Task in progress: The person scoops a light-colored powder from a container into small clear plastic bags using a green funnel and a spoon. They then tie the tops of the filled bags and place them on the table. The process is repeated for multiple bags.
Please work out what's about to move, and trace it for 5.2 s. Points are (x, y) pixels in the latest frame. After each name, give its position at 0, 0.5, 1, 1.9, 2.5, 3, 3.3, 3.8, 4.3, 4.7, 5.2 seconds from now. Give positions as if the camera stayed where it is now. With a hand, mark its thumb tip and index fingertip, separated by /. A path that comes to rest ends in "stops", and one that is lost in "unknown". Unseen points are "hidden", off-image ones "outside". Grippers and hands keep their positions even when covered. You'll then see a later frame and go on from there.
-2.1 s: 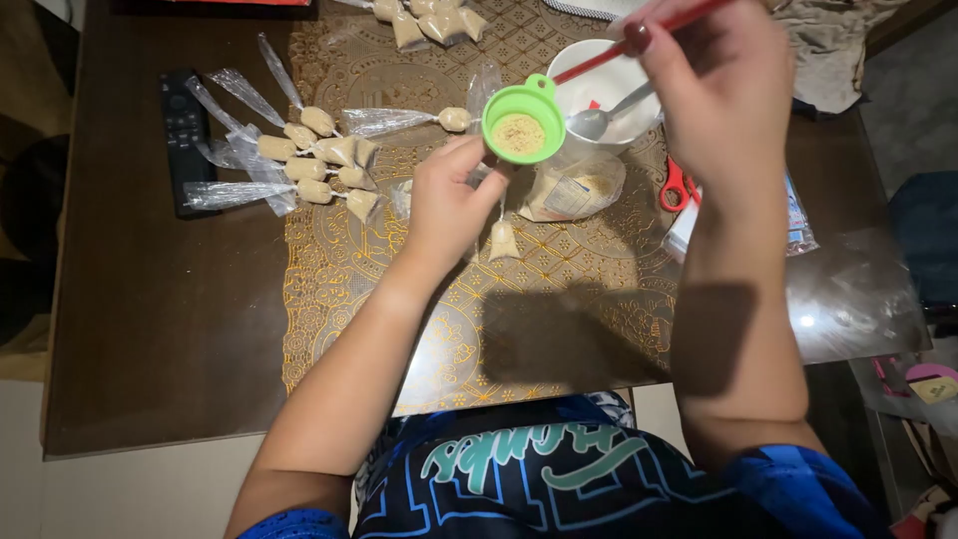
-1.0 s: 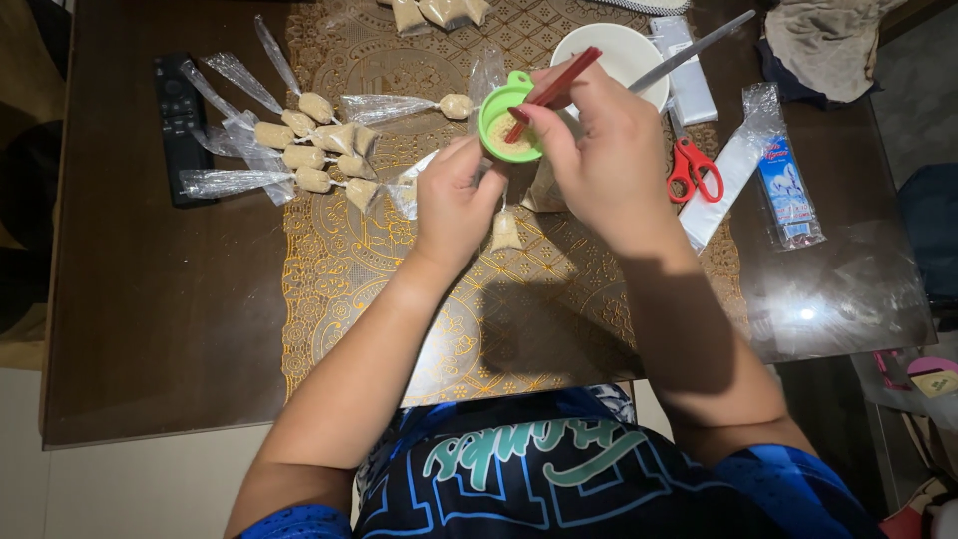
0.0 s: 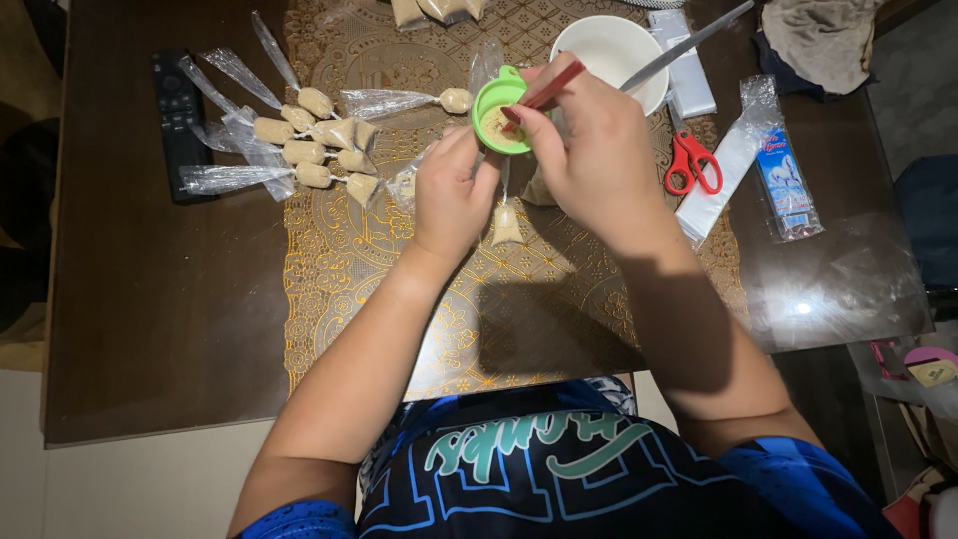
green plastic funnel: (504, 117) (506, 122) (476, 136) (454, 165) (448, 160) (445, 164) (446, 161) (456, 160) (455, 167) (455, 170) (459, 161)
red stirring stick: (545, 93) (540, 100) (503, 120) (469, 154) (471, 146) (460, 145) (466, 139) (486, 138) (481, 153) (477, 160) (480, 134)
narrow clear plastic bag with a little powder: (409, 181) (408, 181) (410, 170) (413, 156) stops
left hand: (500, 149)/(503, 125) (500, 151)/(501, 130) (476, 165)/(471, 150) (452, 192)/(453, 175) (449, 187)/(449, 171) (446, 189)/(449, 171) (448, 187)/(447, 165) (453, 187)/(452, 170) stops
right hand: (518, 110)/(530, 90) (514, 112)/(528, 99) (482, 138)/(501, 127) (448, 162)/(467, 152) (452, 158)/(471, 150) (447, 159)/(460, 151) (449, 153)/(467, 146) (460, 152)/(479, 145) (457, 165)/(479, 153) (452, 163)/(477, 155) (461, 163)/(465, 145)

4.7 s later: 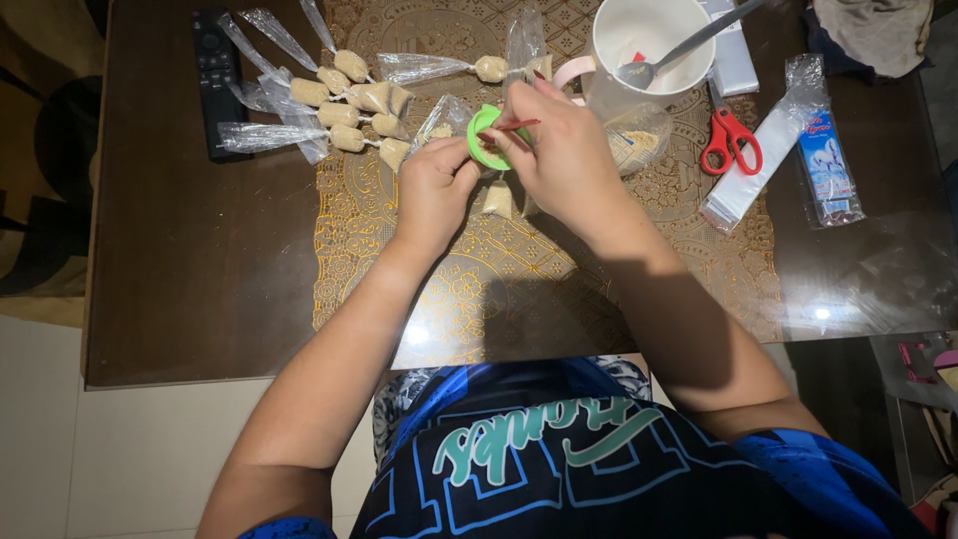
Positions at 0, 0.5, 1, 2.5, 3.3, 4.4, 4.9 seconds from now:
green plastic funnel: (488, 139) (493, 129) (490, 140) (488, 136) (488, 142) (489, 140) (496, 118)
red stirring stick: (513, 127) (518, 99) (519, 131) (516, 102) (511, 118) (507, 118) (517, 75)
right hand: (486, 131)/(514, 122) (495, 131)/(500, 111) (489, 135)/(514, 131) (491, 129)/(508, 124) (489, 134)/(508, 132) (487, 138)/(505, 133) (488, 121)/(491, 85)

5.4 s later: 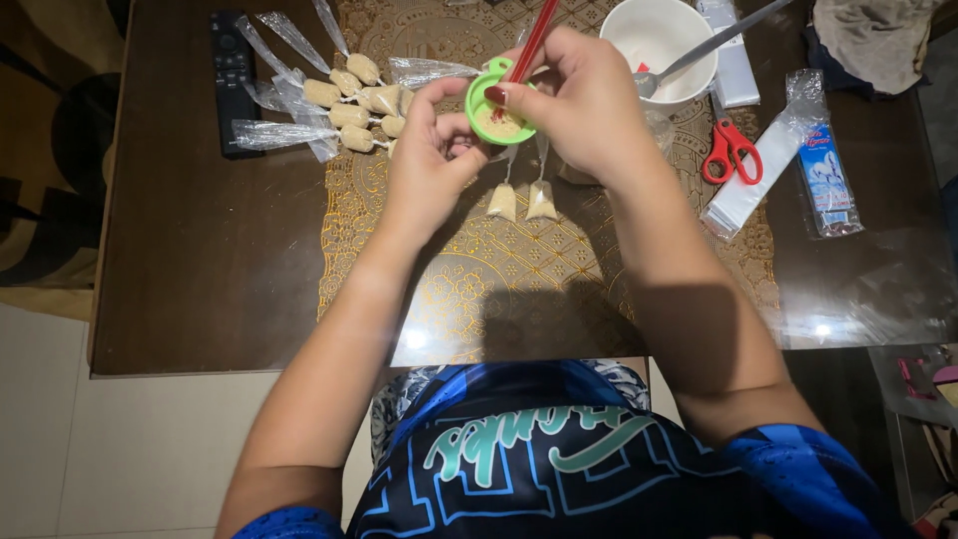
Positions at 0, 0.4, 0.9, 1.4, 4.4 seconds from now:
green plastic funnel: (501, 108) (521, 61) (533, 41) (510, 45) (536, 5)
red stirring stick: (528, 52) (545, 12) outside outside hidden
narrow clear plastic bag with a little powder: (461, 147) (492, 149) (500, 146) (503, 134) (523, 136)
left hand: (492, 146)/(470, 92) (487, 121)/(511, 107) (512, 121)/(516, 85) (504, 105)/(506, 83) (521, 50)/(531, 64)
right hand: (503, 95)/(507, 68) (525, 42)/(538, 28) (534, 14)/outside (511, 6)/outside outside

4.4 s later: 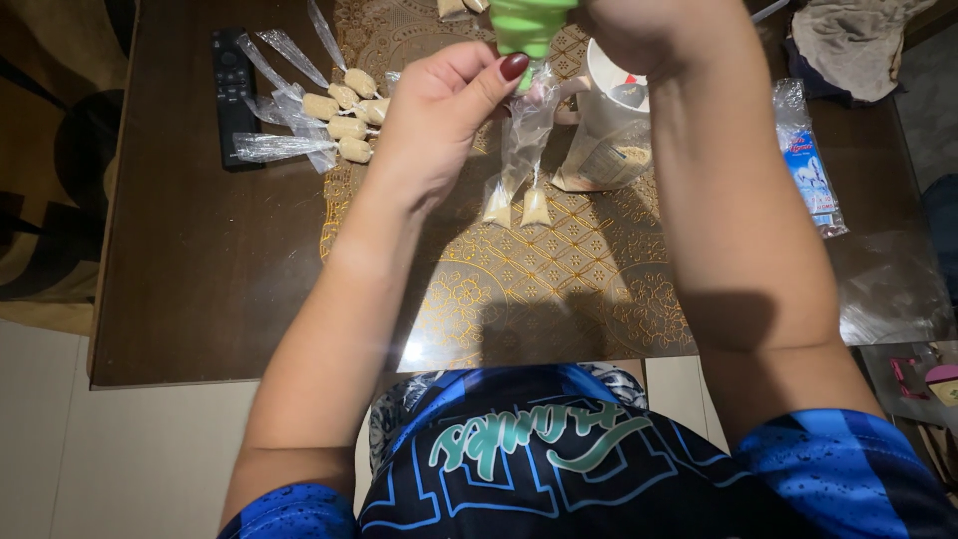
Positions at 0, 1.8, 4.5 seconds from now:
narrow clear plastic bag with a little powder: (519, 147) (543, 152) (575, 199)
left hand: (516, 66)/(526, 79) (524, 38)/(575, 35) (552, 128)/(555, 94)

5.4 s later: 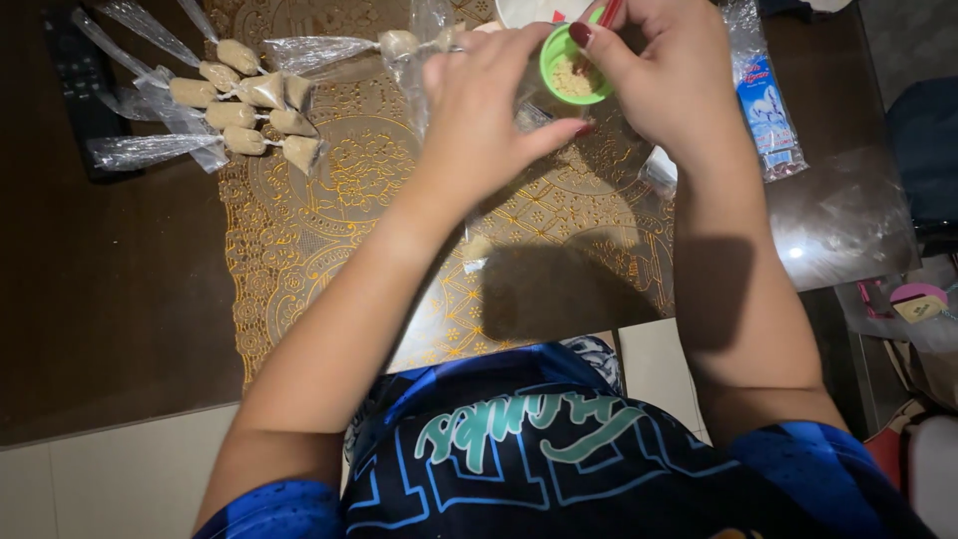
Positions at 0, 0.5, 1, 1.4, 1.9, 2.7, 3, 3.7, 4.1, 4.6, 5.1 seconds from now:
green plastic funnel: (578, 64) (565, 45) (560, 40) (566, 54) (555, 56) (576, 26) (571, 28) (575, 29) (561, 30) (571, 34) (578, 40)
left hand: (573, 129)/(538, 24) (574, 90)/(559, 15) (563, 72)/(549, 18) (566, 94)/(557, 23) (554, 100)/(541, 26) (575, 37)/(570, 13) (573, 37)/(568, 12) (591, 38)/(561, 14) (576, 23)/(567, 26) (578, 17)/(570, 21) (574, 8)/(577, 43)
right hand: (591, 36)/(586, 32) (581, 31)/(594, 26) (617, 0)/(623, 2) (631, 10)/outside (604, 4)/outside (573, 95)/(583, 76) (578, 93)/(585, 75) (578, 97)/(585, 84) (571, 95)/(579, 75) (576, 91)/(585, 88) (575, 92)/(585, 91)

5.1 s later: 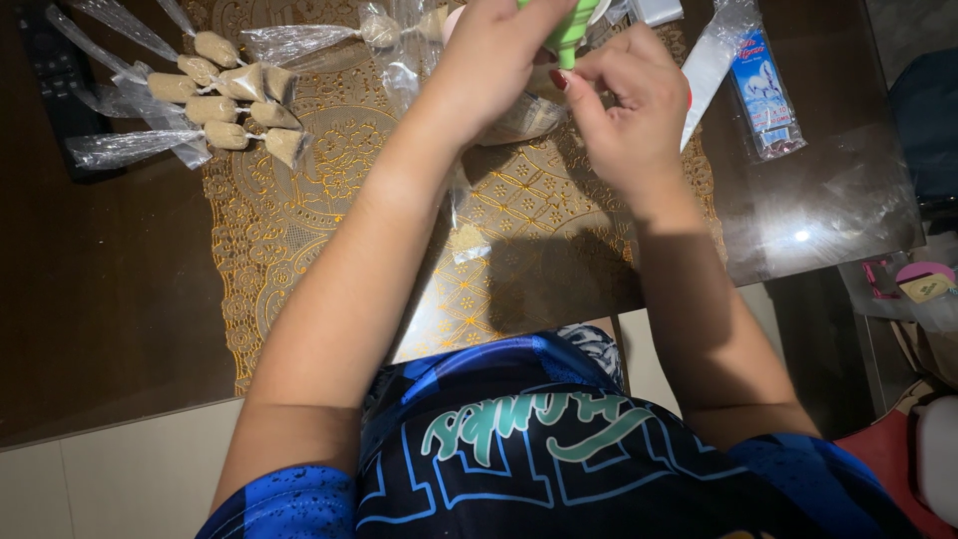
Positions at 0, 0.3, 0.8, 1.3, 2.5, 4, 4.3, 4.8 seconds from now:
green plastic funnel: (567, 24) (568, 20) (583, 21) (581, 14) (591, 22) (589, 13) (587, 8) (580, 5)
left hand: outside/(567, 27) outside/(560, 22) (573, 1)/(577, 30) (591, 13)/(581, 20) (585, 18)/(582, 12) (601, 44)/outside (613, 20)/outside (612, 8)/(597, 7)
right hand: (565, 79)/(576, 78) (565, 74)/(571, 61) (572, 65)/(572, 70) (571, 65)/(564, 61) (572, 72)/(560, 59) (574, 64)/(566, 55) (576, 61)/(579, 64) (577, 67)/(578, 63)

